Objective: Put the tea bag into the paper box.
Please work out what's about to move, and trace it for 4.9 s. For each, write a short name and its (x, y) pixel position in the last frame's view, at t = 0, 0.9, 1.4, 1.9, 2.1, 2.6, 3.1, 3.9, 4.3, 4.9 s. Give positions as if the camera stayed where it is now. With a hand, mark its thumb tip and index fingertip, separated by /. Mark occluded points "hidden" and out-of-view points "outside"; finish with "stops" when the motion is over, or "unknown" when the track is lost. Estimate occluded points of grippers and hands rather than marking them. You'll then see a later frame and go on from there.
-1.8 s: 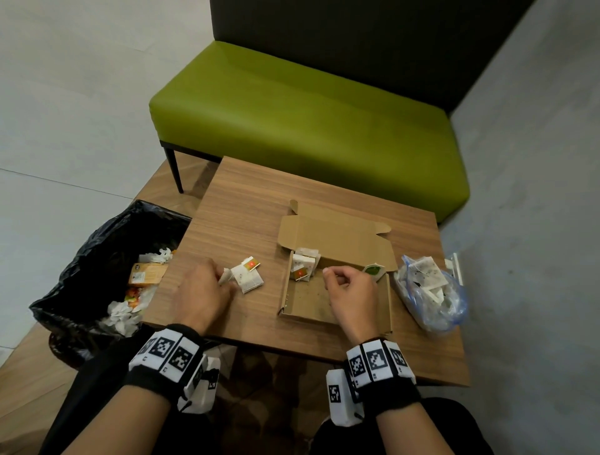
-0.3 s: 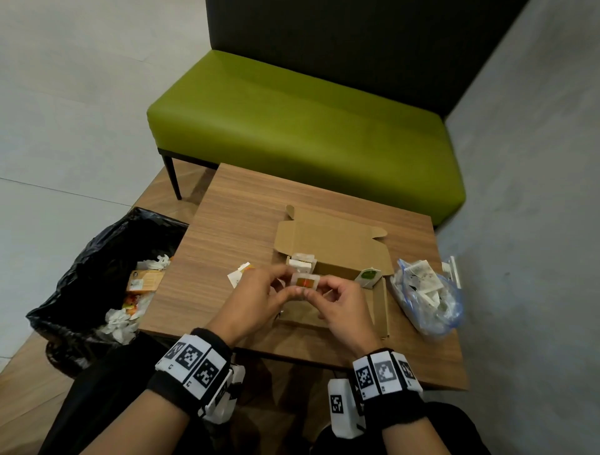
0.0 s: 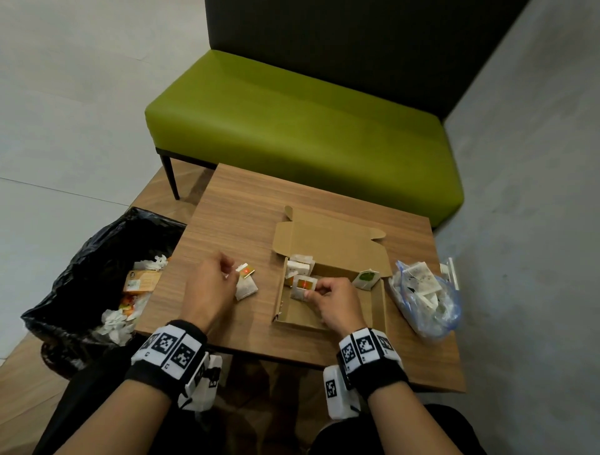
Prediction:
tea bag with orange tag: (246, 284) (237, 270) (283, 253) (299, 261) (302, 264) (297, 270) (297, 276) (312, 270) (317, 286) (297, 288)
left hand: (236, 269)/(232, 261) (248, 275)/(240, 273) (278, 253)/(282, 235) (294, 254)/(302, 251) (296, 257)/(301, 247) (287, 261)/(294, 251) (308, 279)/(304, 262) (304, 266)/(311, 268) (284, 281)/(276, 269) (288, 303)/(282, 296)
right hand: (302, 289)/(303, 289) (309, 276)/(309, 268) (287, 274)/(285, 269) (283, 299)/(282, 290) (295, 293)/(293, 286) (313, 281)/(317, 259) (300, 282)/(298, 283) (311, 280)/(315, 278) (317, 287)/(318, 290) (291, 289)/(303, 291)

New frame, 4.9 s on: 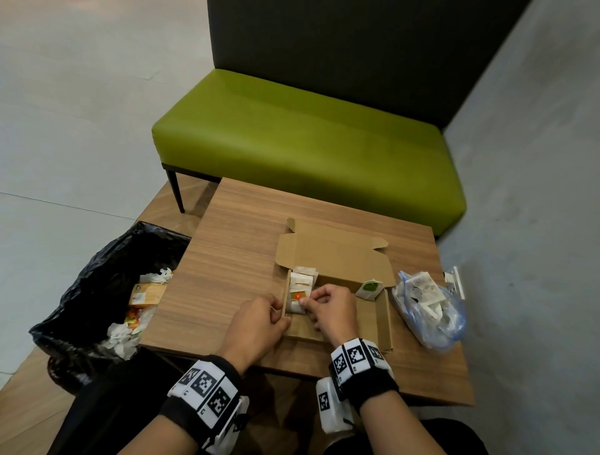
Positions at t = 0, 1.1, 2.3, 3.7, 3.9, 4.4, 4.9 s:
tea bag with orange tag: hidden hidden (388, 307) (299, 308) stops
left hand: (290, 315)/(285, 307) (332, 302)/(327, 294) (381, 303)/(386, 305) (292, 308)/(285, 304) (320, 303)/(317, 294) (411, 325)/(427, 306) (414, 331)/(424, 311)
right hand: (294, 301)/(306, 303) (447, 293)/(455, 281) (397, 313)/(390, 300) (321, 291)/(327, 291) (406, 280)/(407, 279) (446, 313)/(437, 304) (417, 315)/(435, 303)

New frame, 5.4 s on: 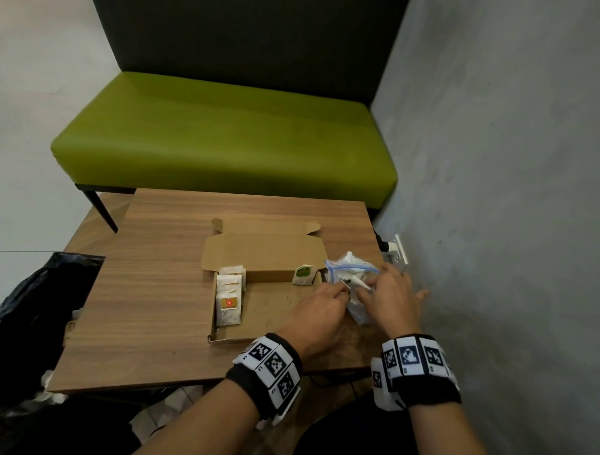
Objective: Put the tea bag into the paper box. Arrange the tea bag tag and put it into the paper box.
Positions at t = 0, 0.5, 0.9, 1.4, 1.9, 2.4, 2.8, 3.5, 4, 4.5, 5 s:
tea bag with orange tag: (359, 282) (340, 288) (291, 302) (248, 305) (228, 318) stops
tea bag with green tag: (304, 275) (304, 275) (304, 275) (304, 275) (304, 275) (304, 275) (287, 302) (289, 291) (290, 296) (285, 301) (276, 310)
left hand: (346, 311)/(353, 288) (320, 264)/(339, 290) (284, 297)/(294, 298) (213, 300)/(215, 289) (213, 323)/(208, 328) (212, 323)/(209, 327) (261, 327)/(262, 314) (263, 331)/(265, 323) (263, 333)/(263, 325) (269, 317)/(274, 299) (285, 305)/(282, 310)
right hand: (354, 287)/(359, 281) (352, 292)/(345, 275) (311, 304)/(311, 284) (251, 302)/(253, 304) (232, 308)/(239, 308) (243, 305)/(252, 304) (307, 298)/(302, 298) (297, 300)/(296, 303) (307, 311)/(306, 314) (293, 303)/(295, 305) (278, 304)/(280, 288)

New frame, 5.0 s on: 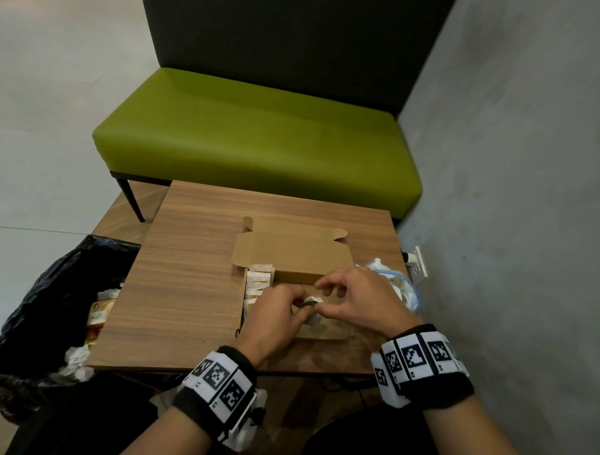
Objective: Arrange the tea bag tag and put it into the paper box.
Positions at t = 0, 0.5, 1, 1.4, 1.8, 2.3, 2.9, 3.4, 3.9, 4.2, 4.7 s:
tea bag with green tag: (312, 309) (324, 299) (325, 289) (327, 282) (328, 309) (325, 290) (328, 283) stops
left hand: (315, 305)/(312, 310) (320, 305)/(313, 285) (317, 335)/(317, 321) (315, 334)/(315, 322) (312, 336)/(316, 325) (311, 334)/(315, 327) (317, 330)/(323, 320) (369, 316)/(389, 295) (372, 317)/(380, 298) (377, 317)/(382, 302) (382, 320)/(387, 302)
right hand: (311, 303)/(312, 288) (326, 286)/(325, 284) (335, 281)/(332, 280) (340, 271)/(334, 273) (330, 291)/(331, 292) (337, 276)/(334, 281) (339, 269)/(339, 260) (401, 293)/(395, 286) (390, 299)/(400, 274) (403, 298)/(408, 281) (409, 294)/(408, 281)

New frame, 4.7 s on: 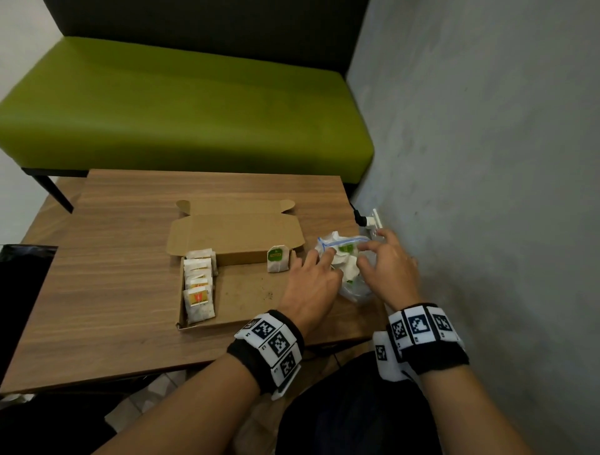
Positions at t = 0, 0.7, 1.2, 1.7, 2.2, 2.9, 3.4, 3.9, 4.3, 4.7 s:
tea bag with green tag: hidden (352, 262) (338, 257) (326, 249) (322, 227) (265, 232) (310, 231) (276, 248) (202, 279) (189, 284)
tea bag with green tag: hidden hidden hidden (315, 245) (265, 244) (241, 226) (160, 192) (103, 254) (98, 304) (98, 304)
left hand: (332, 288)/(336, 270) (344, 284)/(340, 257) (340, 263)/(344, 262) (319, 251)/(323, 248) (272, 241)/(259, 234) (255, 237)/(260, 236) (178, 208)/(182, 192) (119, 267)/(120, 259) (158, 282)/(155, 273) (185, 274)/(193, 281)
right hand: (357, 258)/(357, 245) (355, 258)/(359, 261) (342, 244)/(348, 259) (334, 249)/(338, 238) (327, 238)/(332, 233) (267, 247)/(272, 242) (313, 238)/(314, 242) (281, 259)/(280, 259) (205, 290)/(208, 288) (208, 305)/(207, 294)

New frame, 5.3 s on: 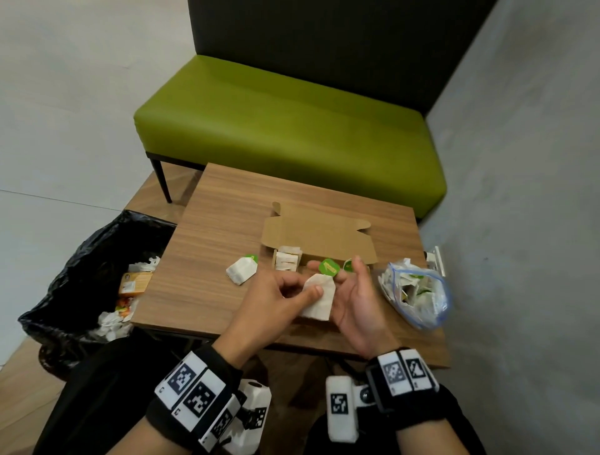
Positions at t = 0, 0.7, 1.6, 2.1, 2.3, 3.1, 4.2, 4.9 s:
tea bag with green tag: (318, 296) (317, 282) (315, 299) (314, 304) (314, 291) (331, 292) (351, 273) (356, 266)
tea bag with green tag: (242, 270) (242, 270) (242, 270) (242, 270) (242, 270) (242, 270) (248, 264) (271, 251)
left hand: (320, 288)/(326, 290) (316, 272)/(318, 284) (315, 289)/(317, 299) (316, 294)/(313, 311) (313, 281)/(319, 294) (327, 286)/(330, 292) (249, 272)/(236, 259) (277, 252)/(272, 243)
right hand: (353, 256)/(307, 267) (304, 322)/(298, 291) (323, 295)/(315, 285) (321, 278)/(322, 268) (323, 284)/(319, 277) (332, 282)/(329, 278) (359, 262)/(356, 261) (303, 281)/(303, 247)

